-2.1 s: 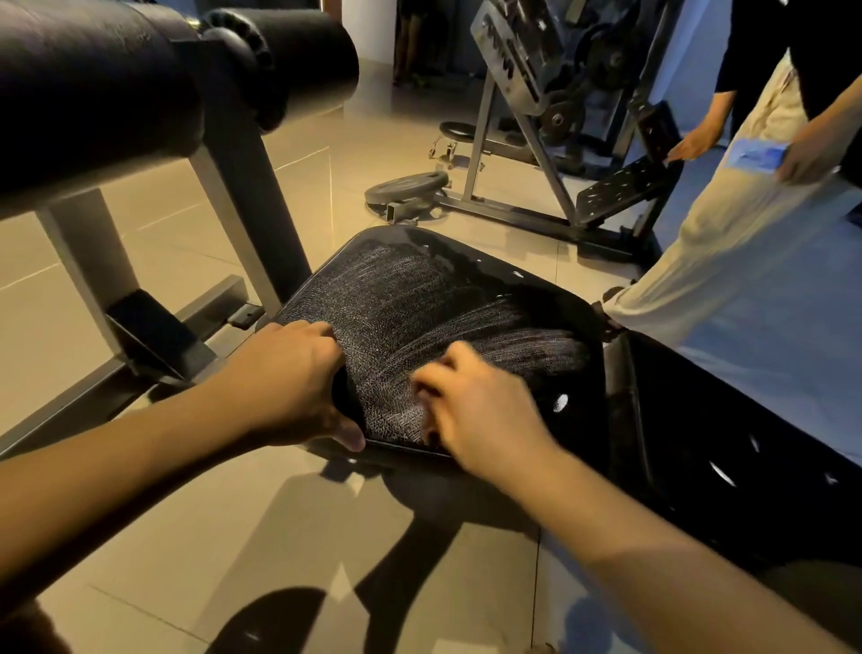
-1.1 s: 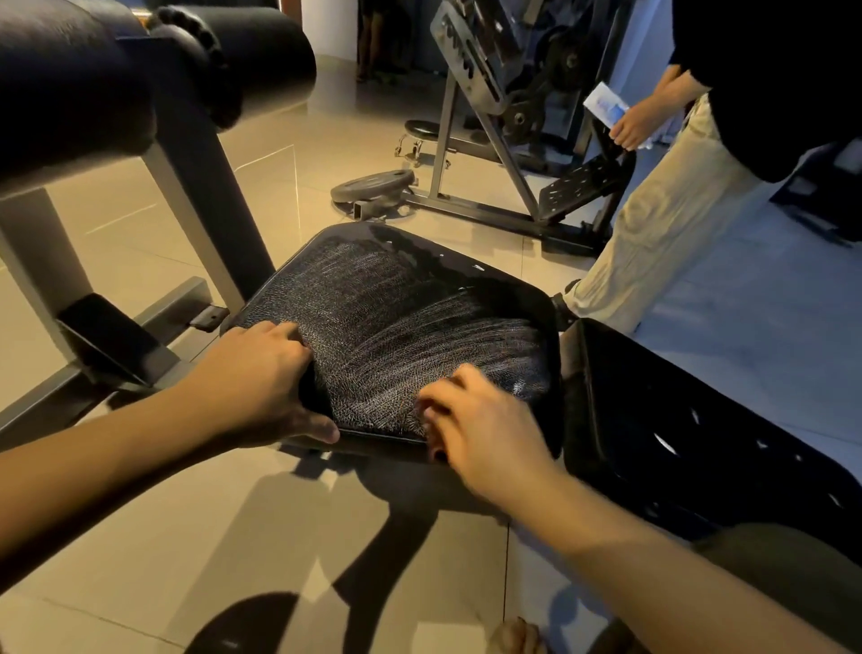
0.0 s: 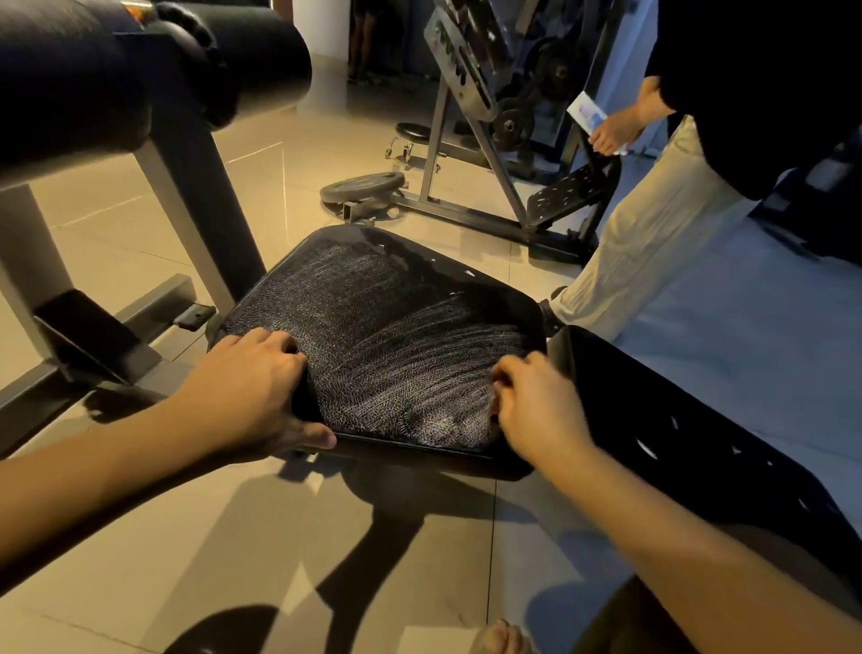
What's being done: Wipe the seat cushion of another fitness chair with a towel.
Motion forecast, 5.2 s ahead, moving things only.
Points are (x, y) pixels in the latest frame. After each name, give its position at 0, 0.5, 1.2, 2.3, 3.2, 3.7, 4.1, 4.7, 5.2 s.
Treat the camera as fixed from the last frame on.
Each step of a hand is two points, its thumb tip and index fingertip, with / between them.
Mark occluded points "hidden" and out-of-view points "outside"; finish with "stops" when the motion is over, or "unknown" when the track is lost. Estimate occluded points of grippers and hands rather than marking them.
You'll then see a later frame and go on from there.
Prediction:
small dark red towel: (496, 399) (455, 399) (437, 371) (462, 337) (367, 353) (410, 370) (505, 360) (452, 426) (516, 397)
left hand: (349, 435)/(317, 361) (348, 438)/(316, 365) (344, 433)/(322, 330) (331, 437)/(314, 350) (332, 437)/(315, 350) (331, 438)/(314, 351) (332, 438)/(312, 351) (330, 438)/(308, 353) (337, 439)/(308, 352)
right hand: (494, 378)/(490, 369) (453, 383)/(443, 370) (436, 346)/(427, 335) (460, 320)/(453, 311) (367, 333)/(358, 324) (407, 344)/(403, 338) (501, 339)/(499, 333) (445, 400)/(435, 390) (513, 369)/(510, 369)

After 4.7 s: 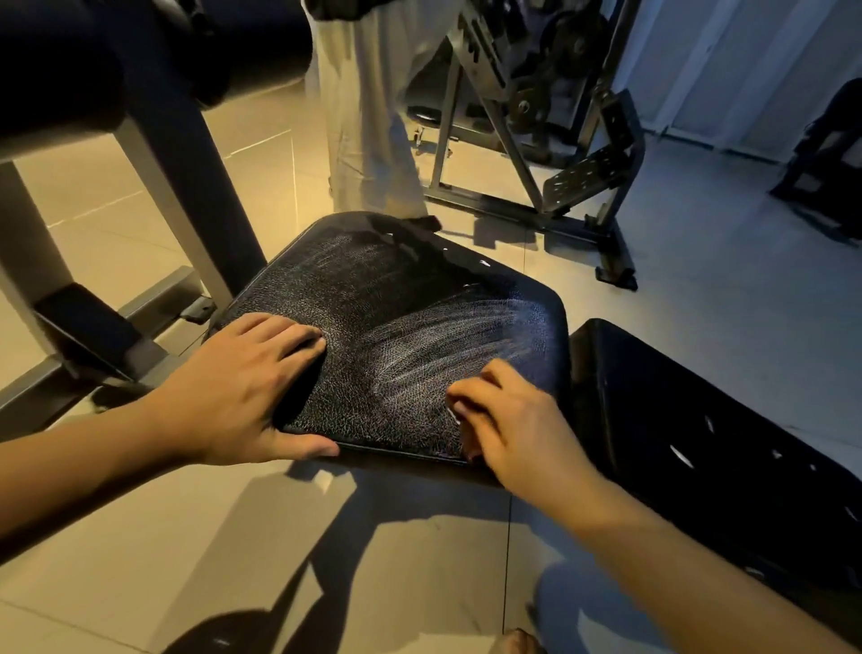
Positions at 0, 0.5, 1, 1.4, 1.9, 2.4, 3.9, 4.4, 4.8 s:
small dark red towel: (467, 434) (537, 400) (534, 433) (491, 466) (504, 435) (471, 428) (384, 369) (396, 334) (526, 313)
left hand: (333, 448)/(310, 352) (340, 449)/(310, 351) (345, 448)/(304, 357) (351, 444)/(303, 356) (358, 443)/(305, 361) (355, 447)/(309, 357) stops
right hand: (460, 406)/(448, 394) (534, 370)/(531, 370) (524, 410)/(524, 412) (474, 428)/(471, 426) (496, 412)/(484, 402) (463, 404)/(448, 394) (382, 355)/(376, 343) (397, 322)/(394, 310) (529, 297)/(536, 292)

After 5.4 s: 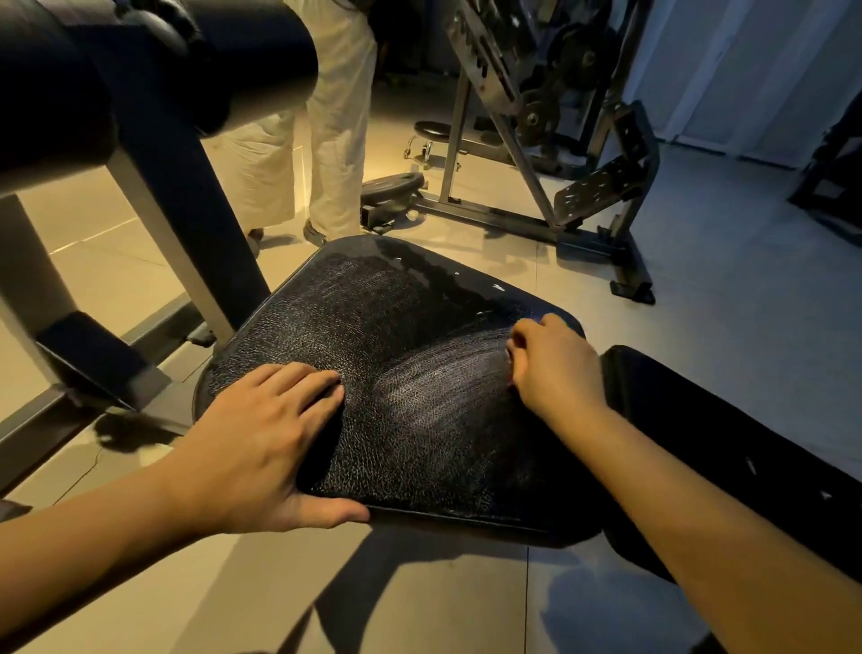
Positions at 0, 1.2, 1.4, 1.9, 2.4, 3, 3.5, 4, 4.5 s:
small dark red towel: (513, 359) (407, 490) (548, 385) (569, 398) (554, 428) (457, 505) (476, 478) (536, 410) (542, 375)
right hand: (510, 337)/(511, 330) (386, 452)/(384, 441) (543, 353)/(541, 345) (567, 366)/(568, 357) (549, 394)/(552, 382) (443, 465)/(438, 456) (459, 432)/(451, 422) (531, 375)/(527, 365) (543, 347)/(545, 343)

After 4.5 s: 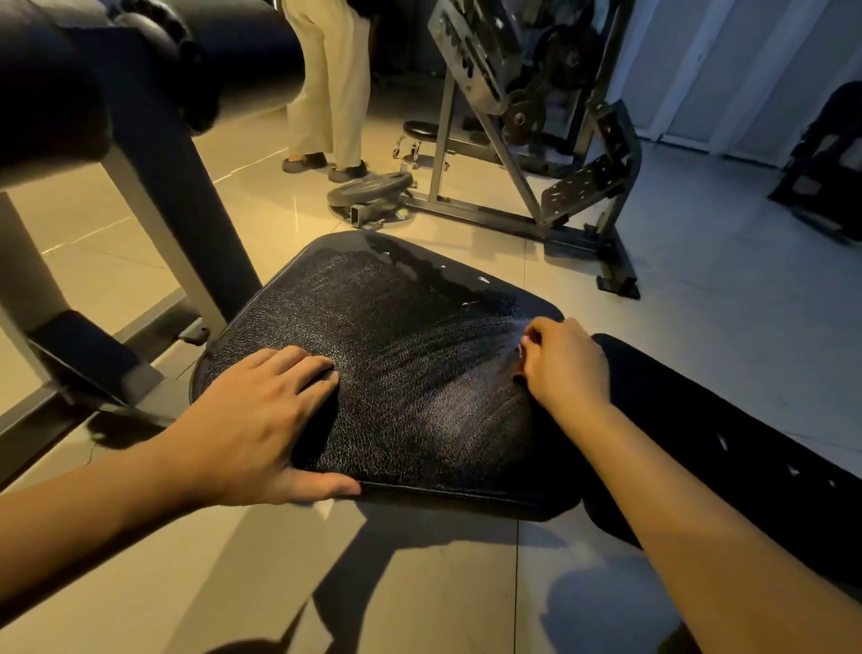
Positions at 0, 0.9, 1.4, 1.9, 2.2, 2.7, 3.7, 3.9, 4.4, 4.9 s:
small dark red towel: (523, 360) (511, 299) (491, 306) (403, 325) (529, 311) (493, 302) (446, 308) (451, 304) (478, 299) (511, 288)
left hand: (351, 486)/(323, 385) (367, 306)/(343, 292) (366, 308)/(346, 286) (363, 308)/(346, 281) (362, 309)/(347, 294) (362, 308)/(345, 299) (366, 309)/(349, 289) stops
right hand: (523, 334)/(525, 330) (508, 283)/(514, 282) (489, 285)/(497, 283) (398, 301)/(404, 284) (534, 294)/(547, 288) (491, 293)/(493, 287) (437, 275)/(434, 283) (441, 279)/(438, 279) (470, 275)/(468, 276) (519, 270)/(510, 265)

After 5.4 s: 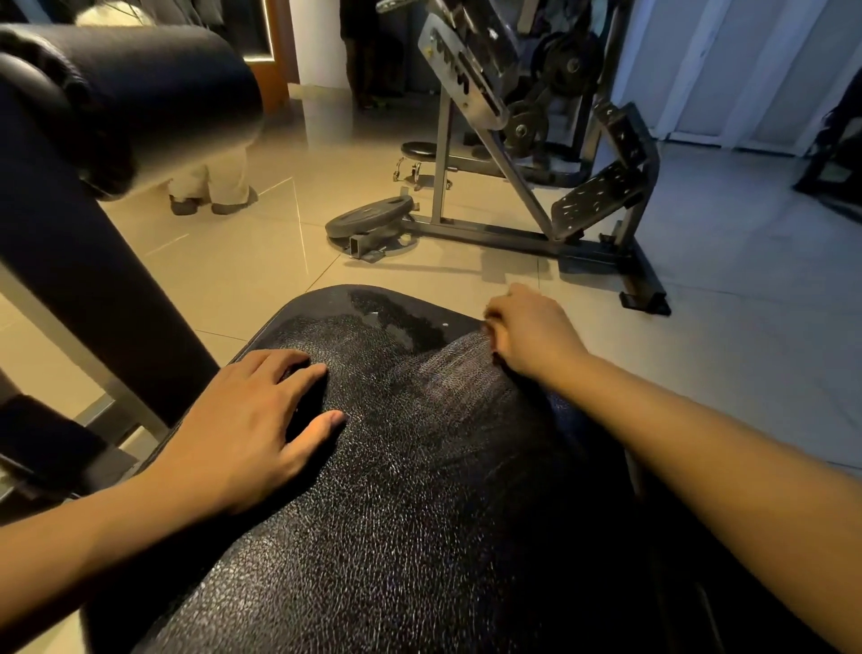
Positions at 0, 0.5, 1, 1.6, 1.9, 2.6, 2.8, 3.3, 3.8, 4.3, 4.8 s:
small dark red towel: (494, 341) (511, 346) (455, 359) (412, 383) (506, 337) (360, 394) (444, 335) (460, 342) (466, 340) (438, 338) (432, 346)
right hand: (486, 321)/(479, 318) (509, 314)/(506, 321) (444, 331)/(439, 335) (398, 349)/(391, 353) (508, 313)/(503, 319) (344, 360)/(338, 362) (438, 312)/(433, 322) (454, 316)/(451, 330) (465, 316)/(458, 330) (433, 315)/(428, 322) (425, 316)/(420, 327)

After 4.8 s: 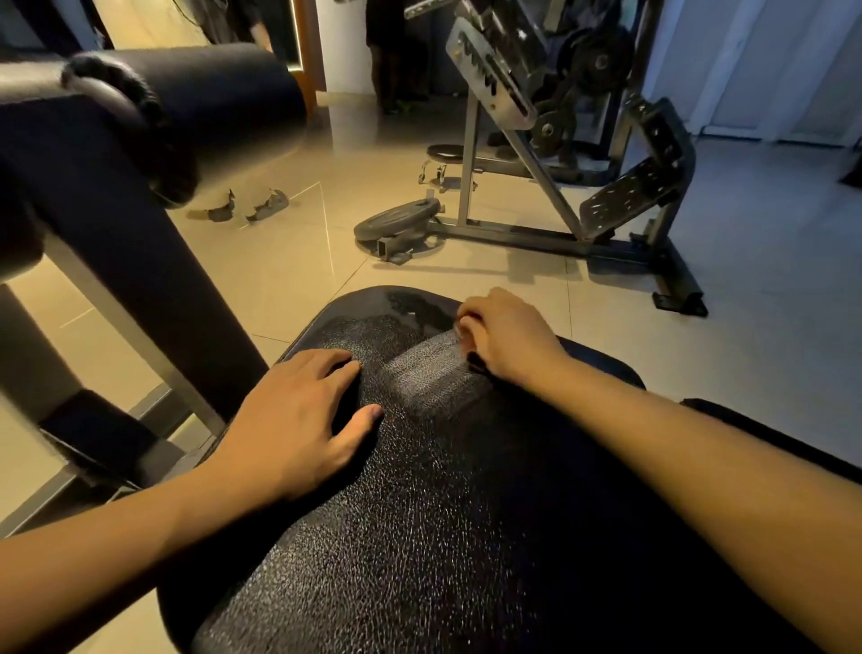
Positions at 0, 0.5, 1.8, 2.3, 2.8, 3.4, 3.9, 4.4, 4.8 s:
small dark red towel: (469, 345) (450, 342) (339, 371) (348, 358) (334, 353) (368, 356) (366, 380) (358, 400) (356, 360)
left hand: (381, 404)/(358, 367) (344, 395)/(322, 357) (334, 398)/(314, 355) (337, 394)/(314, 352) (333, 394)/(310, 356) stops
right hand: (462, 316)/(457, 327) (439, 313)/(433, 327) (325, 340)/(325, 346) (338, 324)/(335, 329) (329, 323)/(331, 326) (361, 326)/(365, 333) (356, 342)/(358, 338) (340, 357)/(340, 353) (345, 323)/(343, 329)

